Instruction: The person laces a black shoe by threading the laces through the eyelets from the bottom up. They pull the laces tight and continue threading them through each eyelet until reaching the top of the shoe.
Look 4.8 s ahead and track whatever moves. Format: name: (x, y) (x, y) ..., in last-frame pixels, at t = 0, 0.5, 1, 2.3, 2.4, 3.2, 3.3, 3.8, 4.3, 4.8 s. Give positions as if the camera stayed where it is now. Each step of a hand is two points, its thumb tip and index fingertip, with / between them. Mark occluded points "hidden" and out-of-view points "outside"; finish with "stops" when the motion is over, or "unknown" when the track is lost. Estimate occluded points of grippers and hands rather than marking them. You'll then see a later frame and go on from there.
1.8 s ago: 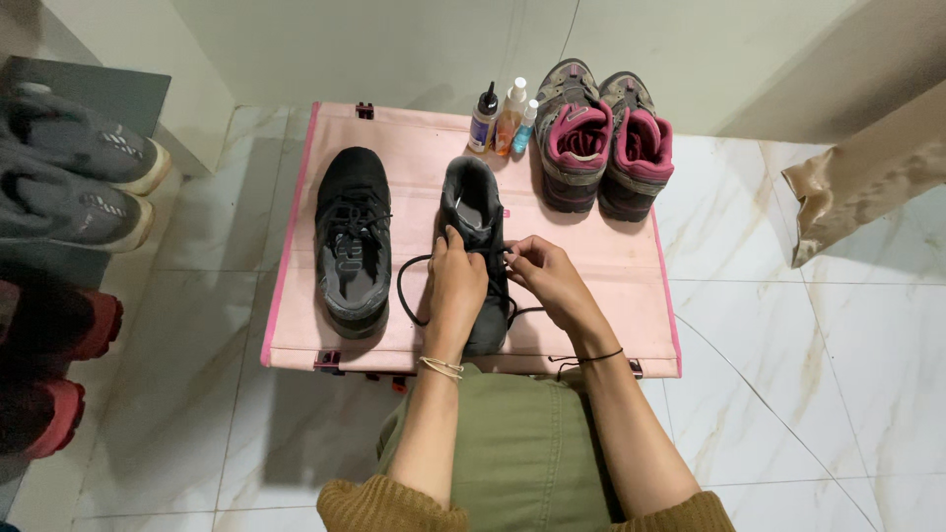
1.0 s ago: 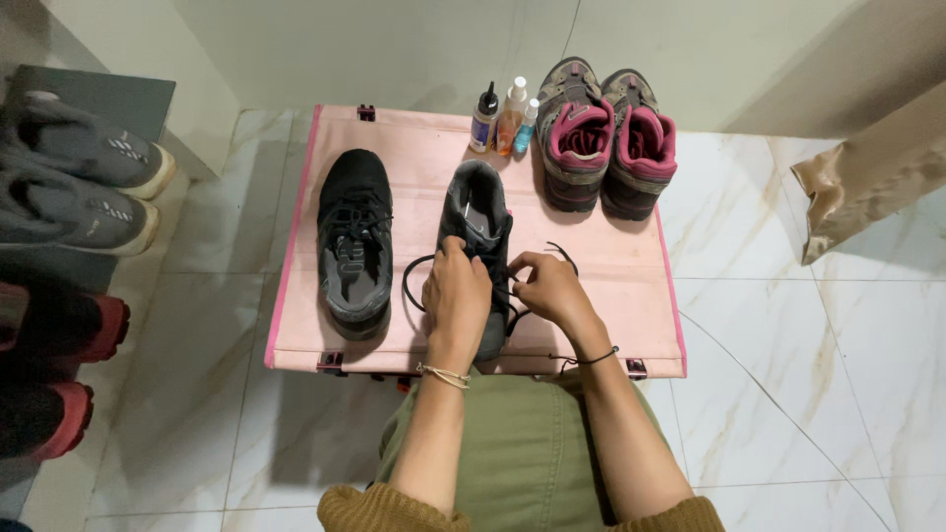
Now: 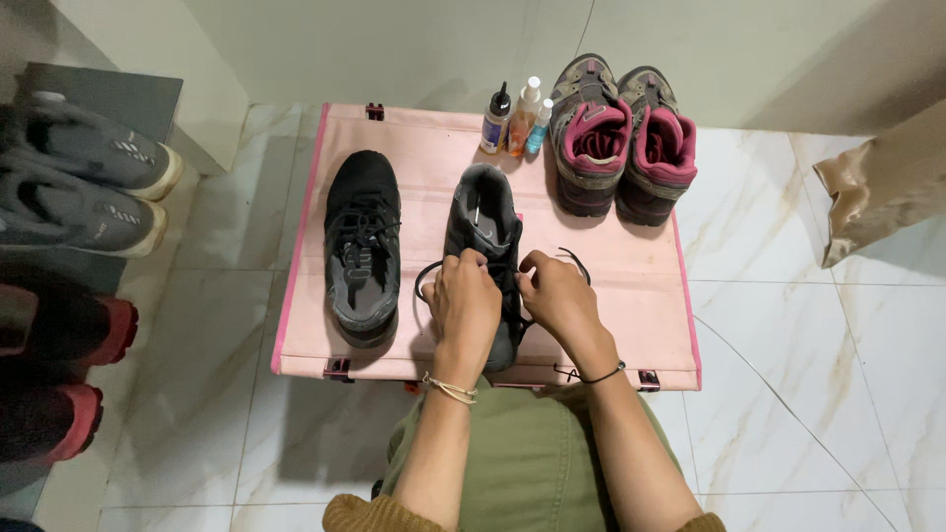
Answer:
left hand: (479, 271)/(483, 267) (499, 284)/(484, 265) (483, 271)/(476, 271) (492, 243)/(495, 229) (490, 245)/(491, 231) (491, 278)/(500, 269) (497, 280)/(497, 274) (468, 271)/(472, 264) (465, 285)/(456, 264) (481, 268)/(473, 272)
right hand: (524, 278)/(524, 272) (522, 276)/(520, 275) (527, 282)/(525, 277) (520, 277)/(522, 275) (523, 279)/(521, 279) (524, 283)/(521, 281) (530, 291)/(526, 291) (521, 281)/(520, 280) (515, 280)/(518, 280) (538, 304)/(533, 300)

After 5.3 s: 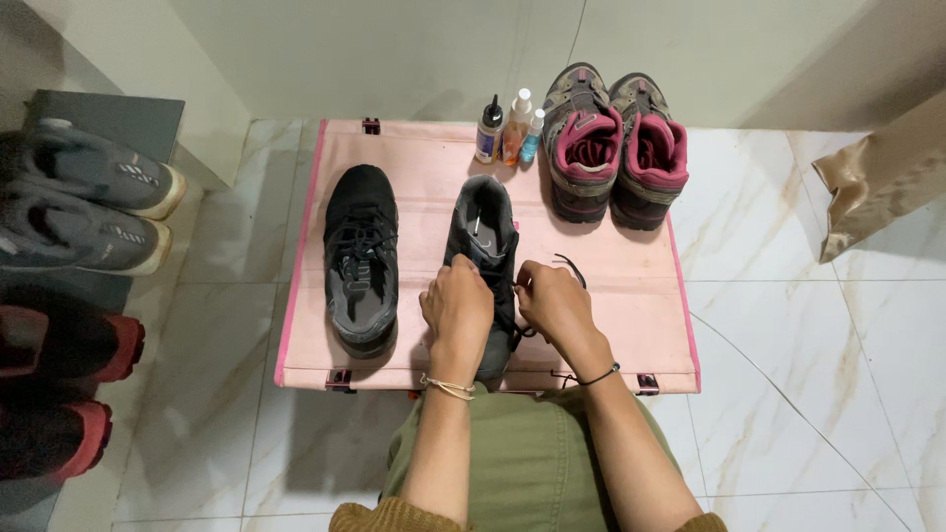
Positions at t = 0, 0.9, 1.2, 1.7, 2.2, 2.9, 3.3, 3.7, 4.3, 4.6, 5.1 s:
black shoelace: (506, 299) (505, 297) (504, 299) (503, 299) (504, 298) (503, 302) (491, 289) stops
left hand: (469, 273)/(472, 276) (458, 274)/(467, 267) (455, 277)/(463, 265) (454, 277)/(464, 267) (454, 279)/(463, 265) (472, 272)/(463, 276) (466, 278)/(456, 282) (470, 280)/(469, 295) (473, 277)/(459, 283) (466, 268)/(446, 265) (473, 278)/(447, 269)
right hand: (525, 287)/(522, 288) (524, 293)/(519, 291) (517, 288)/(513, 284) (512, 286)/(514, 282) (527, 292)/(525, 289) (530, 292)/(537, 280) (500, 290)/(494, 284) (487, 292)/(483, 284) (485, 301)/(495, 294) (485, 309)/(495, 306) (485, 308)/(493, 305)

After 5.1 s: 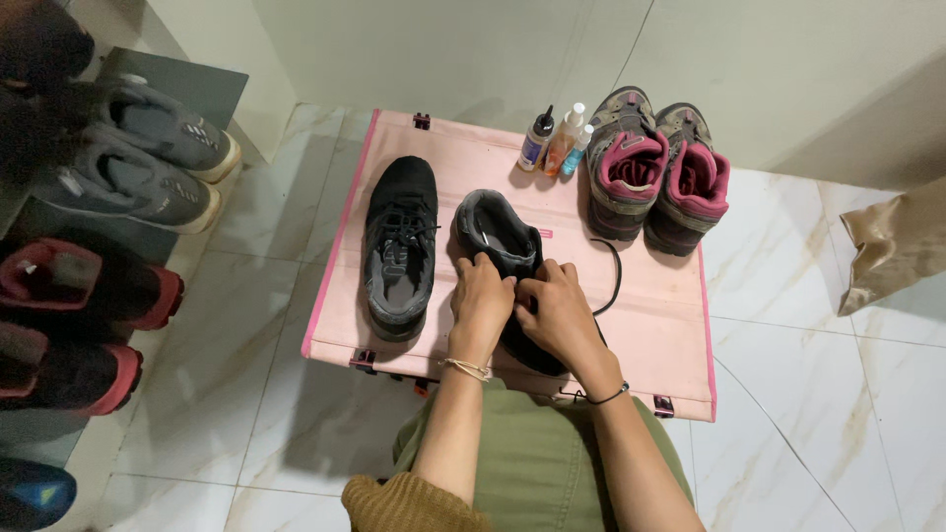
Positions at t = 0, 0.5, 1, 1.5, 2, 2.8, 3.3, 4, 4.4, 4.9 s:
left hand: (510, 278)/(484, 267) (510, 291)/(500, 296) (519, 308)/(516, 317) (513, 292)/(492, 288) (510, 293)/(507, 304) (505, 295)/(494, 298) (528, 316)/(525, 320) (514, 303)/(507, 307) (528, 312)/(525, 316) (502, 297)/(495, 302)
right hand: (519, 309)/(527, 307) (525, 306)/(527, 305) (523, 292)/(526, 302) (520, 317)/(530, 319) (525, 295)/(527, 305) (535, 316)/(538, 317) (528, 304)/(530, 309) (531, 303)/(532, 316) (527, 311)/(529, 315) (531, 329)/(537, 332)

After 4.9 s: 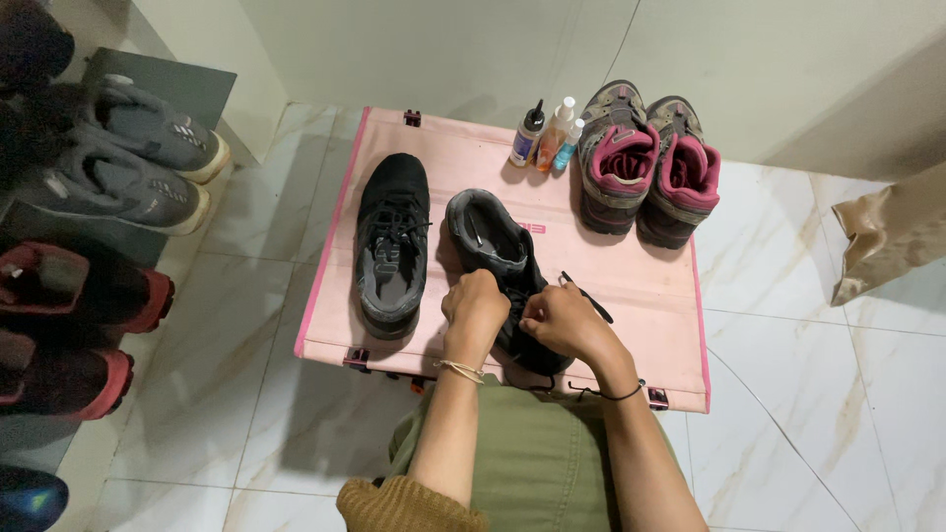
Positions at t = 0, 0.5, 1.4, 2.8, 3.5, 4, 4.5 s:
left hand: (495, 294)/(488, 299) (495, 299)/(491, 301) (511, 305)/(506, 308) (508, 265)/(513, 285) (498, 277)/(492, 287) (502, 268)/(492, 281) (500, 267)/(492, 277)
right hand: (524, 324)/(530, 328) (517, 312)/(515, 311) (515, 300)/(518, 302) (525, 285)/(520, 287) (513, 313)/(513, 312) (506, 300)/(511, 301) (507, 314)/(513, 314)

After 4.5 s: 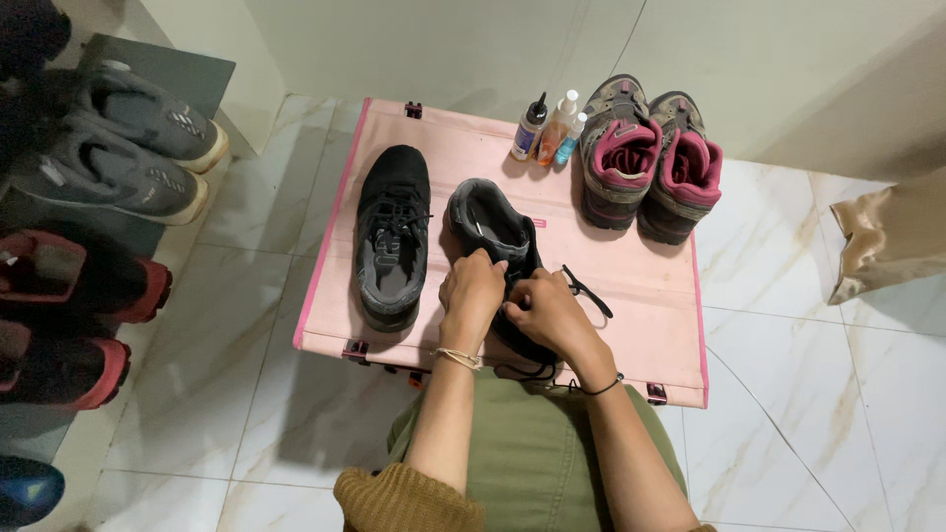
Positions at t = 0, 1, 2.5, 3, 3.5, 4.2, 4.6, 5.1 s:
black shoelace: (507, 299) (507, 299) (536, 303) (536, 294) (552, 284) (569, 274) (547, 282) (533, 276)
left hand: (501, 260)/(492, 270) (499, 278)/(490, 277) (525, 298)/(515, 308) (528, 266)/(532, 283) (536, 311)/(536, 322) (504, 239)/(501, 229) (482, 229)/(484, 219) (530, 238)/(531, 221)
right hand: (507, 308)/(513, 307) (507, 304)/(512, 302) (541, 304)/(534, 297) (535, 284)/(533, 296) (589, 240)/(574, 247) (670, 236)/(721, 226) (599, 250)/(602, 230) (530, 291)/(525, 274)

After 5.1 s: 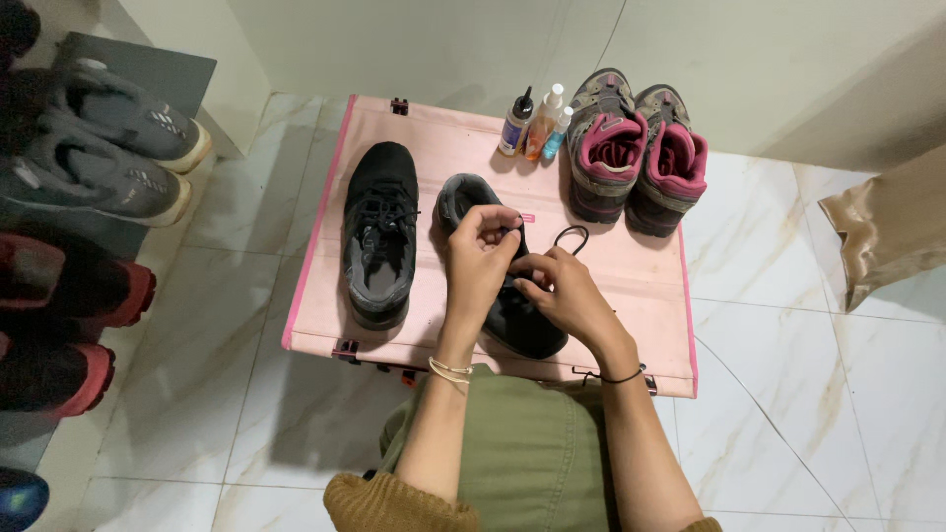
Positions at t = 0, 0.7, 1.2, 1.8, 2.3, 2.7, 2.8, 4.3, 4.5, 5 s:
black shoelace: (520, 270) (565, 260) (512, 276) (527, 274) (530, 274) (531, 288) (530, 284) (530, 274) stops
left hand: (517, 232)/(517, 216) (580, 250)/(583, 236) (473, 201)/(476, 208) (510, 246)/(511, 237) (521, 288)/(526, 284) (520, 302)/(521, 299) (517, 297)/(523, 293) (521, 271)/(533, 247) stops
right hand: (518, 286)/(513, 269) (586, 228)/(580, 231) (523, 287)/(510, 280) (558, 286)/(541, 267) (538, 272)/(539, 275) (535, 289)/(537, 292) (533, 283)/(538, 280) stops

